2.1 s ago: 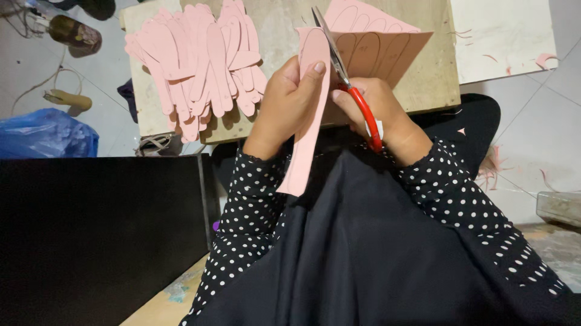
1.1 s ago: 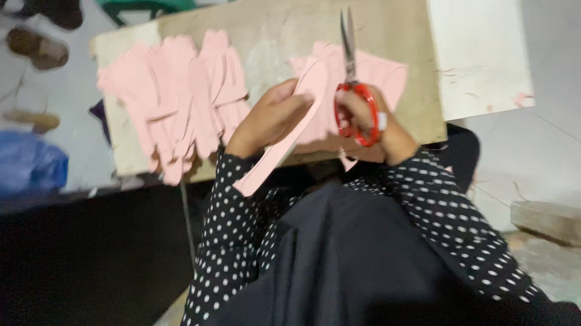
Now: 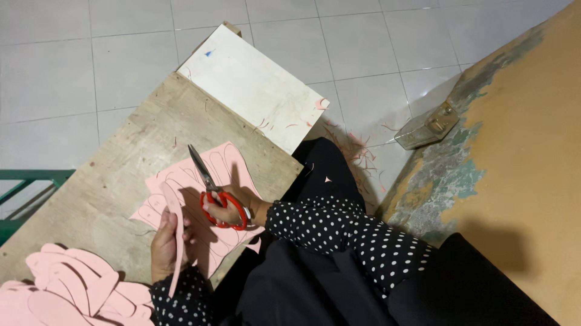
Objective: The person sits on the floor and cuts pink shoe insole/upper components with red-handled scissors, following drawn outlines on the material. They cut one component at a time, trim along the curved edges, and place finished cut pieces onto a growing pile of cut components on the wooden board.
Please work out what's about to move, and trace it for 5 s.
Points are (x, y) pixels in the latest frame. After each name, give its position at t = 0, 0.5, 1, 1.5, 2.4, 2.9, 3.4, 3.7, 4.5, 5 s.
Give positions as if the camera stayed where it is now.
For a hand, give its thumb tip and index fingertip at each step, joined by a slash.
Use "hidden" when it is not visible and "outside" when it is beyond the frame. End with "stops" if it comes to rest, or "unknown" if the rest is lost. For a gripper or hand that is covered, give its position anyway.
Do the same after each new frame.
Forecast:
red-handled scissors: (212, 189) (201, 178) (166, 185) (184, 195) (190, 231) (191, 229) (192, 228) (188, 236) (188, 239) (187, 243)
pink insole strip: (179, 235) (187, 253) (84, 264) (80, 229) (82, 298) (86, 308) (58, 314) (21, 303) (48, 281) (75, 262)
left hand: (172, 207)/(179, 194) (184, 232)/(183, 209) (114, 269)/(134, 242) (98, 234)/(104, 219) (138, 240)/(144, 229) (140, 241)/(145, 229) (132, 244)/(134, 235) (118, 251)/(119, 243) (115, 257)/(116, 250) (120, 257)/(116, 249)
right hand: (203, 206)/(206, 210) (183, 194)/(187, 199) (156, 217)/(161, 210) (168, 221)/(169, 214) (177, 262)/(166, 238) (174, 248)/(179, 243) (181, 248)/(189, 243) (180, 259)/(186, 249) (182, 261)/(193, 252) (183, 265)/(189, 254)

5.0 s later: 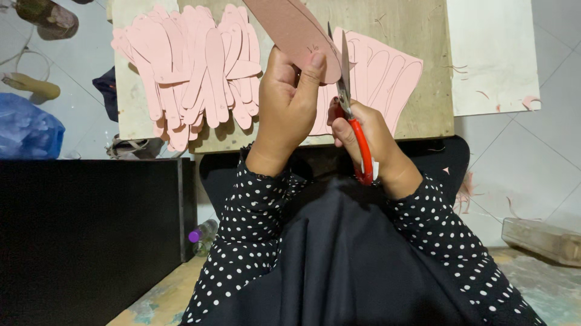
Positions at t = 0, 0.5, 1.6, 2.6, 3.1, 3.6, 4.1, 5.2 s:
red-handled scissors: (347, 109) (344, 110) (356, 134) (366, 131) (365, 128) (364, 135) (364, 135) (369, 134)
pink insole strip: (290, 29) (289, 28) (329, 33) (339, 51) (330, 53) (336, 68) (337, 74) (342, 82)
left hand: (318, 59)/(315, 52) (311, 55)/(313, 50) (333, 61)/(337, 65) (337, 71)/(339, 71) (330, 69)/(333, 69) (326, 65)/(330, 71) (329, 72)/(331, 75) (330, 71)/(335, 79)
right hand: (334, 120)/(330, 120) (331, 120)/(333, 131) (340, 140)/(336, 145) (349, 136)/(349, 143) (351, 135)/(349, 143) (347, 141)/(345, 143) (344, 144)/(345, 145) (351, 132)/(350, 137)

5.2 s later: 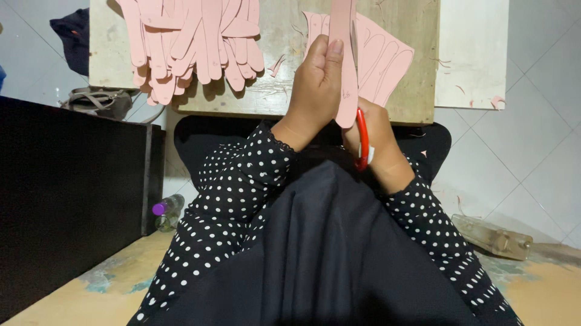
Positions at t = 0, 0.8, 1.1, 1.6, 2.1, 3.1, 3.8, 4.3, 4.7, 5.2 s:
red-handled scissors: (360, 113) (360, 126) (359, 119) (356, 131) (363, 149) (366, 168) (352, 168) (354, 165) (354, 65) (353, 57)
pink insole strip: (346, 54) (341, 69) (339, 70) (338, 71) (344, 74) (345, 90) (352, 95) (347, 90) (350, 106) (351, 112)
right hand: (344, 110)/(341, 115) (338, 117)/(333, 121) (339, 119)/(333, 122) (335, 116)/(330, 124) (335, 117)/(334, 128) (338, 123)/(336, 128) (337, 119)/(337, 130) (339, 114)/(334, 121) (336, 118)/(335, 127) (339, 111)/(334, 118)

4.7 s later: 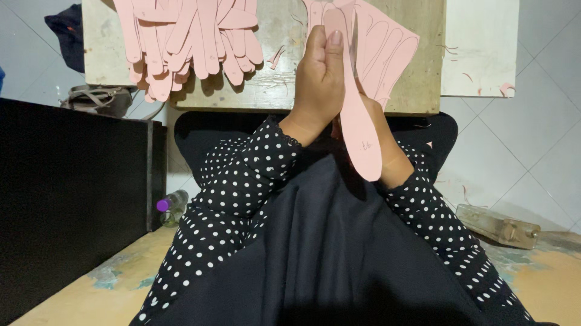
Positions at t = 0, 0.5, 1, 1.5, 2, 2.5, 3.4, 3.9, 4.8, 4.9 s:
red-handled scissors: (356, 54) (355, 46) (354, 42) (360, 79) (359, 88) (357, 91) (356, 93) (348, 91) (371, 89) (370, 88)
pink insole strip: (352, 98) (353, 104) (355, 102) (354, 112) (341, 121) (314, 122) (287, 112) (211, 14) hidden hidden
left hand: (337, 38)/(340, 46) (340, 40)/(344, 48) (342, 41)/(345, 52) (346, 49)/(348, 60) (346, 57)/(342, 69) (336, 59)/(328, 72) (309, 59)/(311, 61) (186, 7)/(196, 10) (242, 18)/outside (240, 18)/outside
right hand: (337, 111)/(337, 120) (340, 103)/(336, 111) (339, 106)/(336, 110) (342, 98)/(340, 96) (347, 96)/(342, 94) (344, 101)/(348, 113) (344, 103)/(347, 118) (335, 101)/(340, 114) (357, 90)/(356, 114) (357, 90)/(356, 113)

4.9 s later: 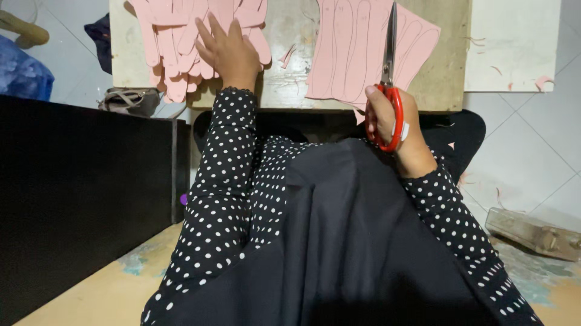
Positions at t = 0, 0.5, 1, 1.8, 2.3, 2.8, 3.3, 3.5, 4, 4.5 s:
red-handled scissors: (386, 85) (380, 88) (405, 76) outside (382, 66) (381, 68) (379, 66) (374, 68) (380, 66) (384, 62)
pink sheet with drawn outlines: (350, 50) (353, 50) (369, 33) outside outside outside outside outside outside outside
left hand: (251, 18)/outside (352, 71)/(317, 33) (347, 19)/(343, 15) outside outside outside outside outside outside outside
right hand: (371, 87)/(371, 112) (365, 91)/(366, 111) (386, 78)/(387, 94) (440, 13)/(436, 9) (357, 89)/(352, 76) (361, 83)/(358, 83) (361, 78)/(358, 88) (356, 81)/(353, 89) (364, 84)/(358, 95) (370, 79)/(361, 90)

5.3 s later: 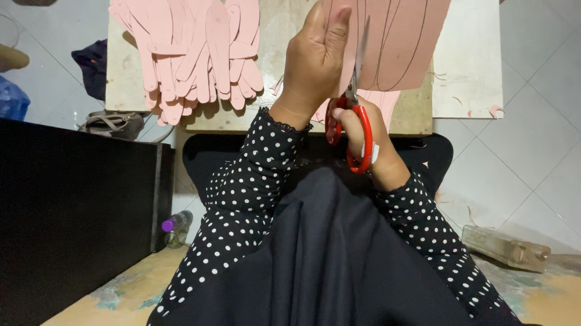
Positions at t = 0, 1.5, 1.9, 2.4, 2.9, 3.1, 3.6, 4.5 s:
red-handled scissors: (351, 98) (346, 95) (342, 99) (350, 95) (349, 97) (350, 99) (340, 105) (345, 109)
pink sheet with drawn outlines: (389, 41) (377, 47) (373, 52) (383, 56) (383, 56) (384, 56) (366, 58) (364, 60)
left hand: (345, 17)/outside (342, 26)/(330, 32) (343, 36)/(328, 38) (338, 37)/(336, 47) (335, 39)/(337, 51) (337, 40)/(337, 51) (313, 20)/(317, 29) (322, 31)/(325, 41)
right hand: (340, 112)/(333, 118) (335, 107)/(331, 126) (335, 112)/(320, 123) (341, 108)/(327, 116) (340, 105)/(329, 115) (340, 103)/(330, 118) (330, 113)/(332, 128) (329, 110)/(328, 120)

